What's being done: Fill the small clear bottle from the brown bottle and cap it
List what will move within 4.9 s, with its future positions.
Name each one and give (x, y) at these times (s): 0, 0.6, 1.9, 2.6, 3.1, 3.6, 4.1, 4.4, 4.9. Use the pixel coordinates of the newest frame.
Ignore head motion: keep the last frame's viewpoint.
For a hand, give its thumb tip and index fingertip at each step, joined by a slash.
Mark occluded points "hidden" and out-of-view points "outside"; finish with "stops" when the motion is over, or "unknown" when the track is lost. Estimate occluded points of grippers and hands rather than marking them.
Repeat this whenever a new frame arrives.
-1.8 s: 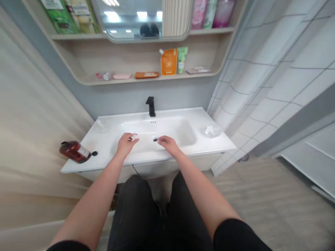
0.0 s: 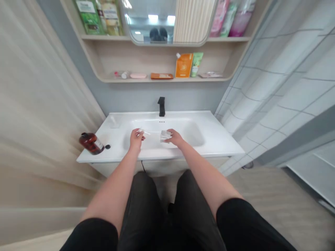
small clear bottle: (166, 135) (158, 141) stops
white pump cap: (142, 132) (146, 134) (153, 138) stops
left hand: (144, 131)/(140, 130) (151, 134)/(146, 130) (156, 139)/(157, 134) (154, 140)/(154, 132) (155, 140)/(155, 132) (155, 140)/(155, 133) stops
right hand: (164, 142)/(166, 132) (158, 148)/(158, 137) stops

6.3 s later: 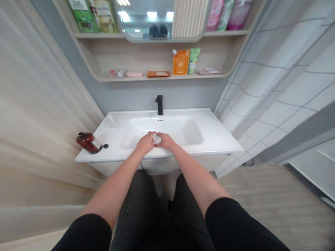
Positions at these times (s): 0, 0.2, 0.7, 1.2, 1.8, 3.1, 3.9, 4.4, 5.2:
small clear bottle: (158, 140) (158, 140) (158, 140) (158, 140) (160, 135) (212, 124) stops
white pump cap: (154, 137) (153, 138) (153, 138) (153, 137) (163, 132) (218, 121) stops
small clear bottle: (113, 123) (113, 123) (113, 123) (113, 123) (113, 123) (113, 123) (113, 123) (134, 129) (166, 138)
white pump cap: (109, 117) (109, 117) (109, 117) (109, 117) (109, 117) (109, 117) (109, 117) (128, 124) (158, 136)
left hand: (153, 139)/(156, 133) (156, 139)/(152, 136) (156, 138)/(150, 138) (156, 138)/(150, 138) (155, 137)/(150, 136) (155, 138)/(150, 140) (146, 131)/(146, 128) unknown
right hand: (154, 146)/(155, 136) (154, 146)/(155, 136) (154, 146)/(154, 136) (154, 146)/(154, 135) (156, 139)/(160, 131) (206, 126)/(218, 124) (169, 142)/(170, 141) (170, 141)/(171, 141) (166, 145)/(166, 130)

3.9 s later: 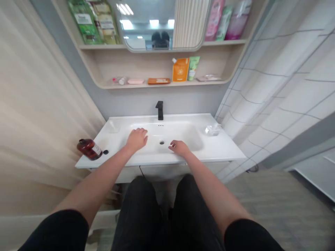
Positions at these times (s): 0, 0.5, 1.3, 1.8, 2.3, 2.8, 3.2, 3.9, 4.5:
small clear bottle: (114, 128) (134, 134) (166, 144) stops
white pump cap: (110, 123) (128, 130) (157, 142) (157, 142) (156, 141) (159, 142) stops
right hand: (169, 148)/(170, 147) (170, 147)/(171, 147) (166, 152)/(166, 136) (163, 151)/(165, 142) stops

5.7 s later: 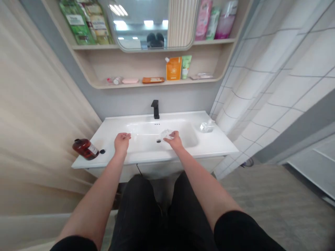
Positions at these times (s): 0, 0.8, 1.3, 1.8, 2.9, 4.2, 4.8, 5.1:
small clear bottle: (167, 135) (166, 136) (165, 137) (163, 140) stops
white pump cap: (128, 136) (116, 137) (109, 138) stops
brown bottle with white label: (86, 149) (86, 149) (86, 149) (85, 148) (150, 137) (146, 138) stops
right hand: (164, 139)/(172, 134) (162, 141)/(168, 134) (163, 141)/(168, 135) (160, 144)/(165, 139) (161, 147)/(163, 136) stops

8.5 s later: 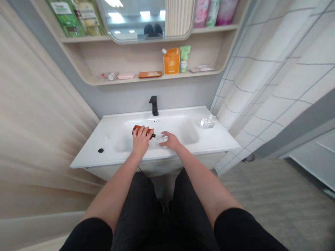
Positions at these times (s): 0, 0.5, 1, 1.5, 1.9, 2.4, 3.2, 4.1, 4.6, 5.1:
small clear bottle: (162, 139) (162, 139) (162, 139) (163, 138) (163, 136) (164, 134) (165, 132) (165, 134) stops
brown bottle with white label: (143, 132) (143, 131) (143, 131) (144, 128) (145, 124) (149, 119) (154, 114) (153, 120) (104, 126) (89, 137)
left hand: (147, 138)/(154, 130) (147, 138)/(154, 130) (147, 137)/(154, 130) (147, 135)/(155, 128) (150, 132)/(158, 125) (153, 128)/(161, 123) (157, 125)/(166, 123) (156, 128)/(164, 122) (110, 126)/(96, 122) (95, 136)/(77, 131)
right hand: (159, 145)/(161, 134) (159, 145)/(160, 134) (159, 145)/(161, 134) (159, 144)/(161, 133) (159, 142)/(163, 131) (159, 140)/(164, 129) (160, 138)/(166, 128) (161, 139)/(167, 130) stops

